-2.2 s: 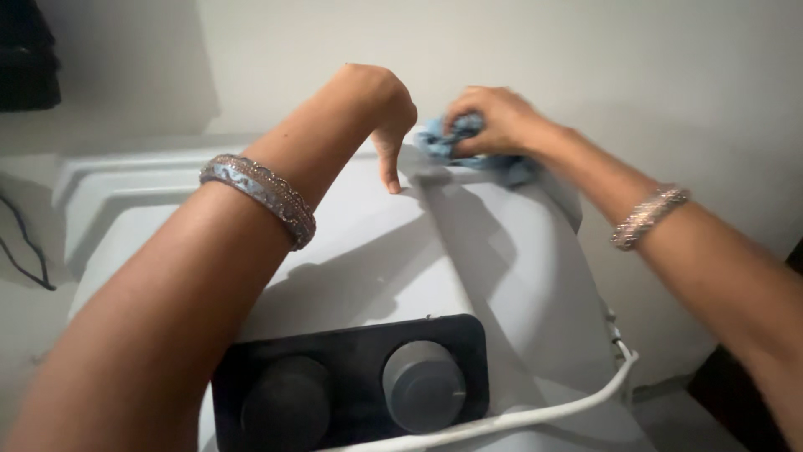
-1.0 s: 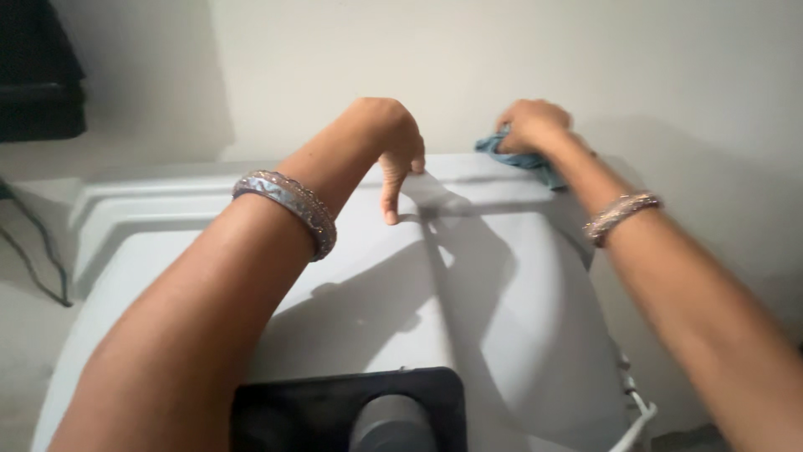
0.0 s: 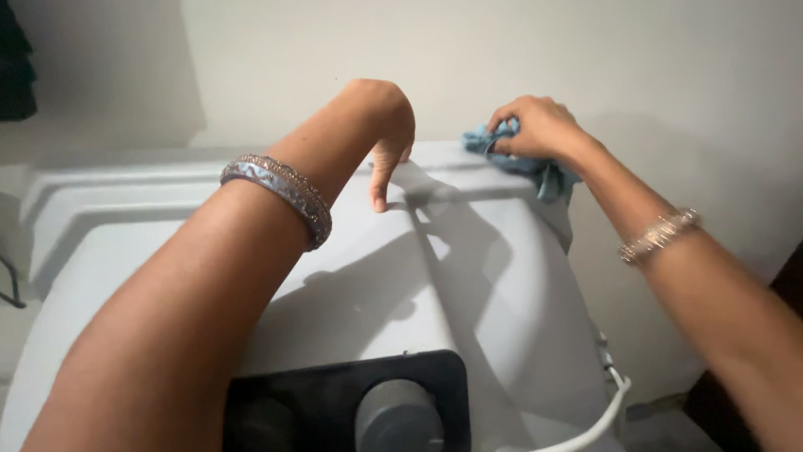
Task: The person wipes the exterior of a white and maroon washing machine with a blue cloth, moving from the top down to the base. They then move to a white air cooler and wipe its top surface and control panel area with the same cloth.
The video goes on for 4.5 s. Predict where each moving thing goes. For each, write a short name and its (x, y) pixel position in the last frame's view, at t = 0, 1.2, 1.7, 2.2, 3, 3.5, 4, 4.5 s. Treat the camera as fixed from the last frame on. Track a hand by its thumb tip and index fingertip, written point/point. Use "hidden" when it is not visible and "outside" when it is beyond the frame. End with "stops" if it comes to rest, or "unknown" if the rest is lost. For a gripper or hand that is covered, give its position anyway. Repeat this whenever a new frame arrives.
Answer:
blue cloth: (517, 156) (487, 182) (461, 186) (436, 189) (511, 230) (500, 288) (467, 219) (481, 259)
left hand: (373, 212)/(398, 161) (373, 212)/(396, 161) (373, 217)/(398, 167) (370, 218)/(390, 166) (370, 246)/(384, 221) (387, 251)/(396, 232) stops
right hand: (498, 154)/(495, 134) (475, 182)/(466, 160) (447, 182)/(437, 159) (433, 196)/(422, 177) (506, 217)/(481, 195) (473, 285)/(448, 266) (437, 204)/(449, 187) (461, 253)/(454, 224)

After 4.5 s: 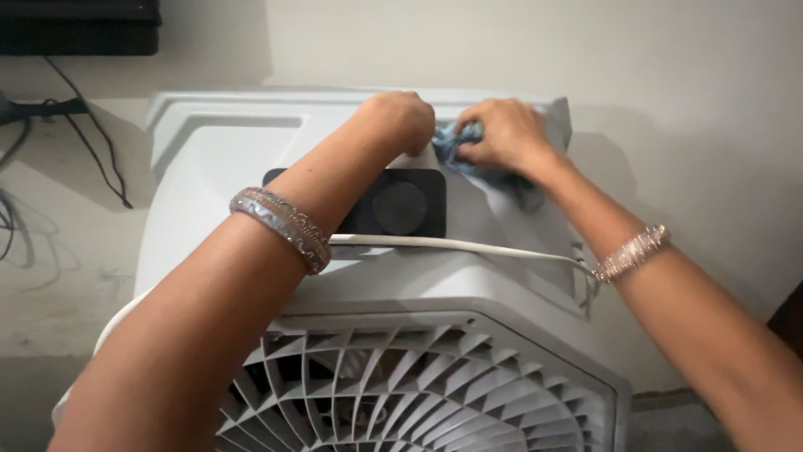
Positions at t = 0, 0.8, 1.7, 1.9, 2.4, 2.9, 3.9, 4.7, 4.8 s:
blue cloth: (479, 161) (478, 163) (491, 188) (469, 158) (467, 169) (490, 205) (513, 152) (475, 139) (479, 140)
left hand: (405, 147)/(414, 137) (407, 151)/(414, 138) (418, 136)/(420, 130) (420, 142)/(420, 129) (406, 136)/(408, 125) (395, 135)/(397, 132) (410, 146)/(412, 148) (428, 176)/(409, 131) (429, 182)/(411, 137)
right hand: (463, 154)/(460, 132) (454, 159)/(445, 144) (461, 185)/(450, 160) (457, 169)/(445, 140) (453, 166)/(447, 144) (485, 206)/(465, 182) (507, 141)/(503, 126) (465, 133)/(448, 123) (468, 129)/(455, 120)

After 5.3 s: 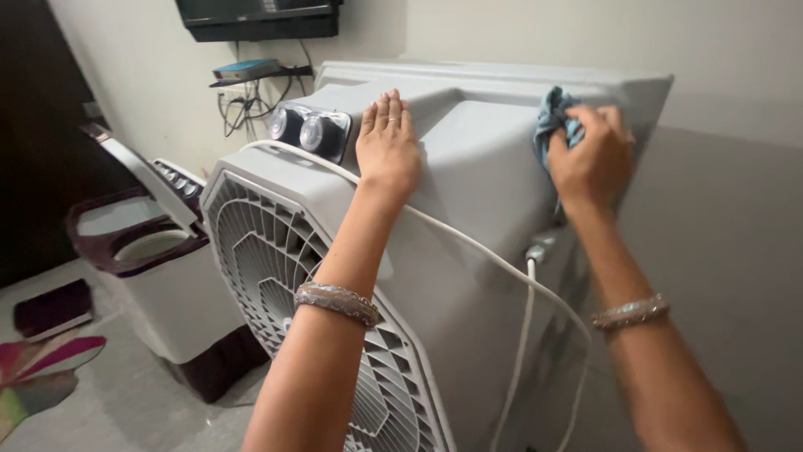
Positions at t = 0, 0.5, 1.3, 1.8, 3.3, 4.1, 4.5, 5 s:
blue cloth: (557, 123) (559, 134) (553, 141) (564, 130) (528, 174) (641, 114) (624, 97) (615, 99)
left hand: (406, 139)/(400, 99) (416, 151)/(409, 123) (428, 188)/(425, 178) (465, 160)/(453, 167) (451, 168)/(454, 167) (452, 165)/(450, 168) (509, 140)/(508, 144) (523, 137)/(512, 127)
right hand: (558, 130)/(566, 115) (556, 148)/(559, 132) (550, 156)/(550, 138) (558, 138)/(564, 119) (539, 199)/(535, 188) (633, 136)/(634, 118) (614, 113)/(616, 97) (607, 111)/(609, 96)

